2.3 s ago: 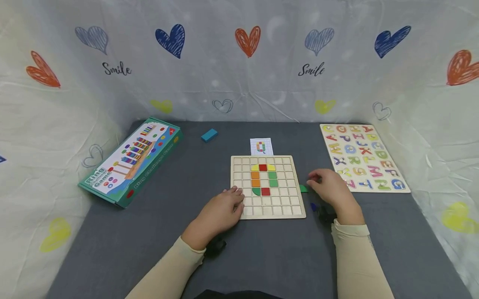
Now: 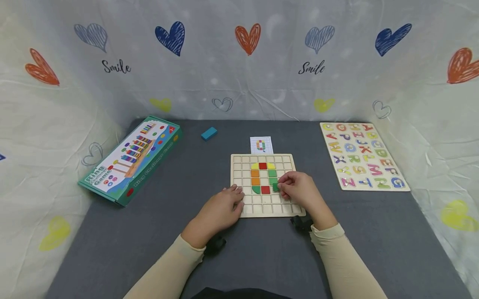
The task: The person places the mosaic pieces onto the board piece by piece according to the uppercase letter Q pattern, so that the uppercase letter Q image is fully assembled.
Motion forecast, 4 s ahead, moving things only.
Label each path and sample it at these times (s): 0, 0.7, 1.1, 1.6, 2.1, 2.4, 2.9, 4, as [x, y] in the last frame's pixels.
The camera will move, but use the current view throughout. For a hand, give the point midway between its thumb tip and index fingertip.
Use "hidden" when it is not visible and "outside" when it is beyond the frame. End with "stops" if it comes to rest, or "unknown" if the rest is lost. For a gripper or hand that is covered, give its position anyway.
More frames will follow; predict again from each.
small blue mosaic piece: hidden hidden hidden hidden hidden [311, 204] [310, 203] [274, 195]
right hand: [277, 186] [274, 188] [273, 189] [295, 177] [312, 205] [311, 206] [310, 205] [273, 197]

